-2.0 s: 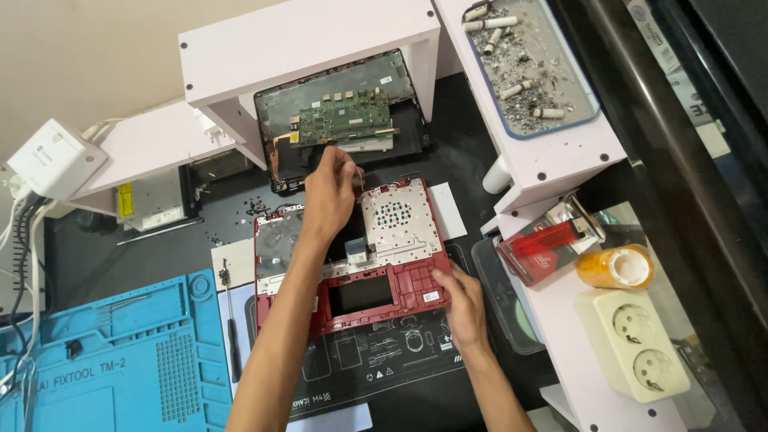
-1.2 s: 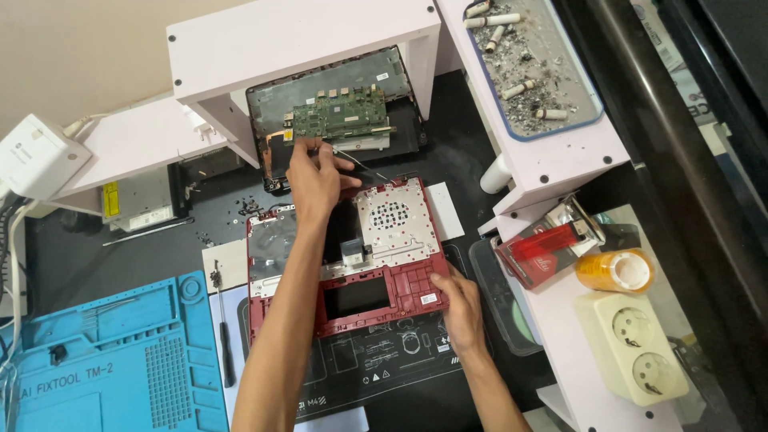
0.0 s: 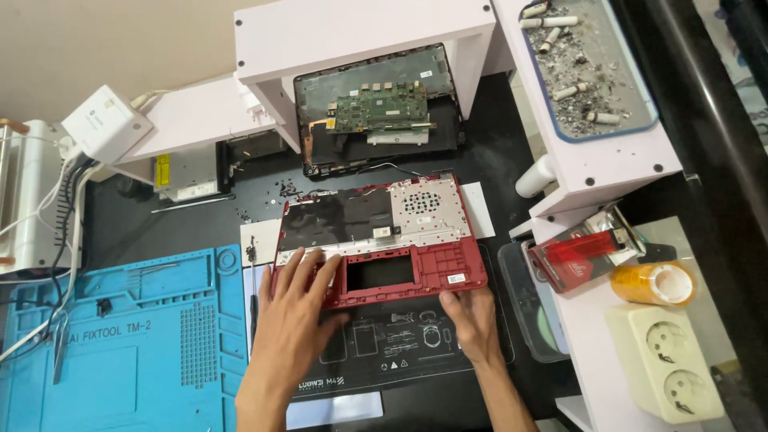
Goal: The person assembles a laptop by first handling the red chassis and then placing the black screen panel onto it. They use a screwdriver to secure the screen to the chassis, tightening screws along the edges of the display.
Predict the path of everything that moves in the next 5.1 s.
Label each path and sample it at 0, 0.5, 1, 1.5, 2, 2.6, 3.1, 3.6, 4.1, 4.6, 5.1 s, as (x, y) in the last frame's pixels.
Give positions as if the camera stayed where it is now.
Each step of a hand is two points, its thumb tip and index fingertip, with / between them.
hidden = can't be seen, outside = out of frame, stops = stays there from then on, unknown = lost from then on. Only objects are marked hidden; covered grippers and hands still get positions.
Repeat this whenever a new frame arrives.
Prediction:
red laptop chassis: (379, 242) (375, 194) (379, 161) (382, 231) (384, 290) (373, 282) (370, 275) (282, 311) (151, 365) stops
left hand: (343, 317)/(336, 252) (284, 214)/(284, 206) (288, 155)/(284, 150) (289, 267)/(296, 254) (309, 353)/(313, 341) (318, 376)/(296, 345) (272, 329)/(269, 306) (219, 402)/(216, 392) outside outside outside
right hand: (449, 291)/(443, 267) (389, 310)/(396, 268) (387, 311)/(392, 273) (386, 311)/(393, 273) (508, 276)/(465, 257) (497, 292)/(457, 274) (486, 267)/(463, 243) (369, 260)/(359, 237) (185, 265)/(157, 254) (174, 268)/(162, 263) (182, 268)/(171, 263)

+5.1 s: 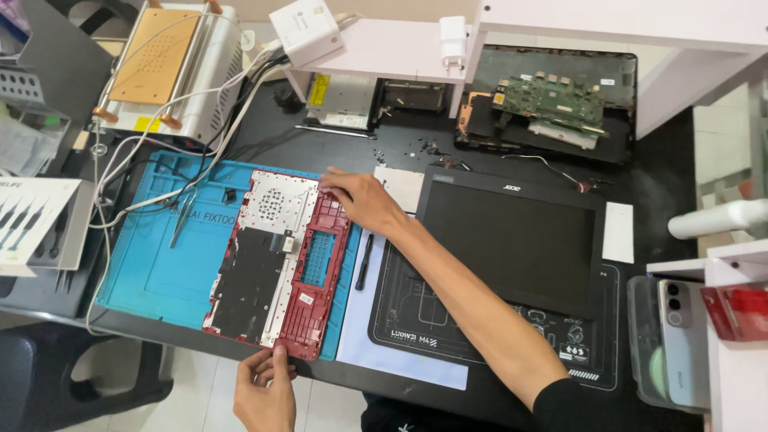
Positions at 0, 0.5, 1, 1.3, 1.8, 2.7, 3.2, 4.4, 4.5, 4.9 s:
red laptop chassis: (278, 263) (300, 260) stops
black screen panel with red lid: (508, 244) (502, 246) (513, 252) (507, 244) (501, 253) (505, 203) (476, 251) (485, 215) (486, 217) (501, 261)
black Acer screen bezel: (511, 188) (514, 193) (511, 201) (510, 192) (510, 197) (550, 162) (528, 231) (482, 274) (479, 275) (482, 314)
left hand: (282, 348)/(271, 353) (361, 301)/(344, 284) (456, 214)/(435, 196) (452, 206)/(433, 188) (437, 206)/(431, 186) (438, 222)/(441, 205) (413, 199)/(420, 190) (387, 194)/(399, 191) (387, 193)/(400, 191) (425, 203)/(427, 198)
right hand: (333, 191)/(324, 183) (569, 226)/(593, 200) (601, 240)/(633, 216) (604, 239)/(643, 212) (628, 226)/(621, 216) (653, 230)/(649, 212) (670, 280)/(565, 242) (649, 306)/(609, 230) (701, 306)/(610, 233) (623, 239)/(616, 219)

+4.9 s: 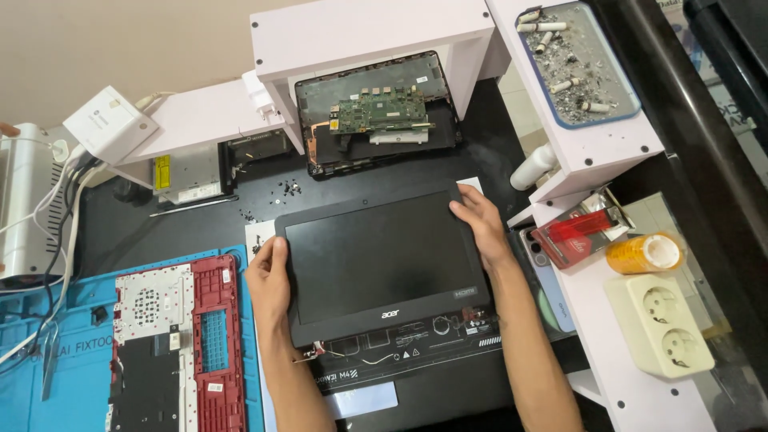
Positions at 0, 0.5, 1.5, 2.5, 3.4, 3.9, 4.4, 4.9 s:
black screen panel with red lid: (380, 262) (384, 242) (376, 249) (376, 250) (374, 251) (375, 249) stops
black Acer screen bezel: (390, 314) (393, 290) (391, 291) (390, 293) (389, 296) (397, 295) (398, 291) (398, 283)
left hand: (280, 241)/(286, 234) (297, 240)/(287, 229) (392, 306)/(387, 271) (393, 304)/(387, 273) (399, 304)/(387, 282) (406, 305)/(391, 281) (401, 300)/(390, 277) (396, 295)/(387, 277)
right hand: (453, 205)/(445, 190) (457, 201)/(461, 177) (416, 248)/(417, 229) (414, 302)/(413, 275) (407, 304)/(410, 282) (414, 307)/(410, 281) (411, 305)/(408, 276) (406, 335)/(392, 318)

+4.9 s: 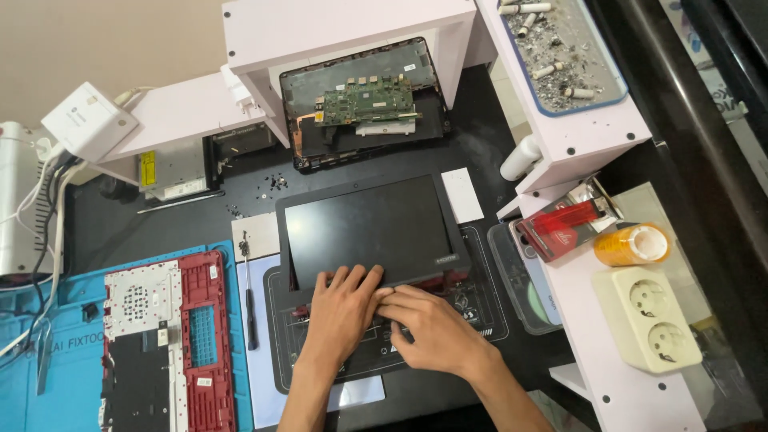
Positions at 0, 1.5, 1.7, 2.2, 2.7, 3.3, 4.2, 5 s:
black Acer screen bezel: (386, 276) (356, 166) (337, 176) (291, 266) (122, 358) (156, 359) stops
left hand: (385, 288)/(376, 270) (375, 174)/(342, 178) (340, 202)/(314, 198) (303, 318)/(279, 285) (191, 354)/(164, 353) (207, 355)/(177, 355) (310, 322)/(301, 313) (308, 317)/(300, 310)
right hand: (395, 328)/(381, 312) (375, 329)/(364, 281) (374, 328)/(363, 281) (371, 330)/(359, 282) (363, 336)/(347, 286) (363, 337)/(350, 289) (380, 325)/(380, 316) (444, 266)/(436, 243)

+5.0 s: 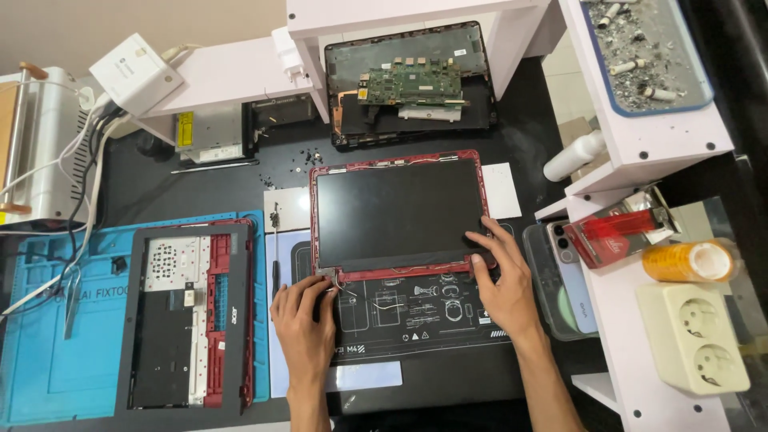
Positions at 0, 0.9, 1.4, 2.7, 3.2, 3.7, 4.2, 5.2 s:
black screen panel with red lid: (401, 216) (397, 203) (405, 204) (405, 204) (405, 204) (397, 199) (402, 201) (419, 199)
dark-handled screwdriver: (276, 271) (276, 271) (317, 249) (421, 191) (418, 184) (300, 146) (313, 169) (461, 168)
small black hinge piece: (275, 218) (275, 218) (351, 210) (447, 223) (451, 213) (344, 112) (345, 140) hidden
left hand: (332, 290)/(326, 282) (294, 278)/(282, 268) (307, 263)/(301, 256) (412, 179)/(406, 174) (411, 164)/(399, 164) (279, 158)/(278, 182) (296, 178)/(303, 192) (462, 153)/(461, 150)
right hand: (476, 258)/(471, 233) (485, 210)/(484, 194) (475, 205)/(474, 189) (463, 215)/(457, 205) (465, 216)/(462, 187) (479, 198)/(476, 184) (517, 192)/(483, 186) (519, 203)/(514, 188)

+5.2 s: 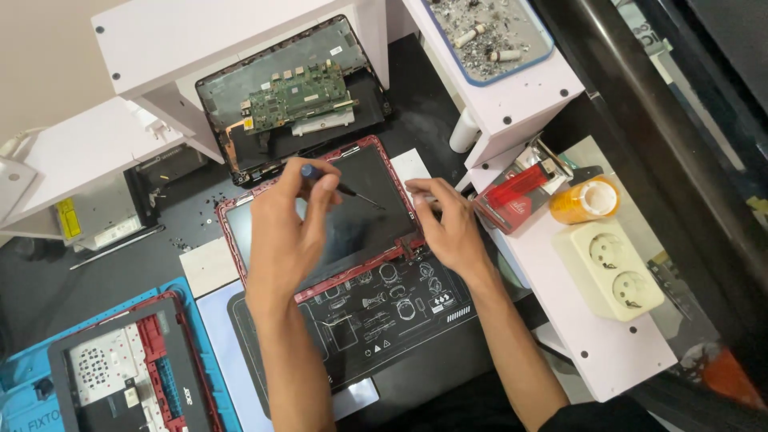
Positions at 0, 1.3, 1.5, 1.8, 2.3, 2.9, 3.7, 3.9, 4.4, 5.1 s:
black screen panel with red lid: (326, 222) (307, 230) stops
dark-handled screwdriver: (341, 188) (388, 196) (386, 195) (401, 199) (402, 216) (407, 199) (413, 197) (411, 196) (408, 197) (401, 204)
left hand: (332, 176)/(331, 172) (386, 186)/(376, 185) (386, 188)/(378, 185) (409, 199)/(401, 189) (404, 203)/(420, 173) (420, 195)/(410, 190) (417, 188)/(424, 187) (407, 180)/(432, 181) (409, 187)/(421, 184) (408, 194)/(415, 187)
right hand: (418, 197)/(411, 183) (410, 242)/(413, 231) stops

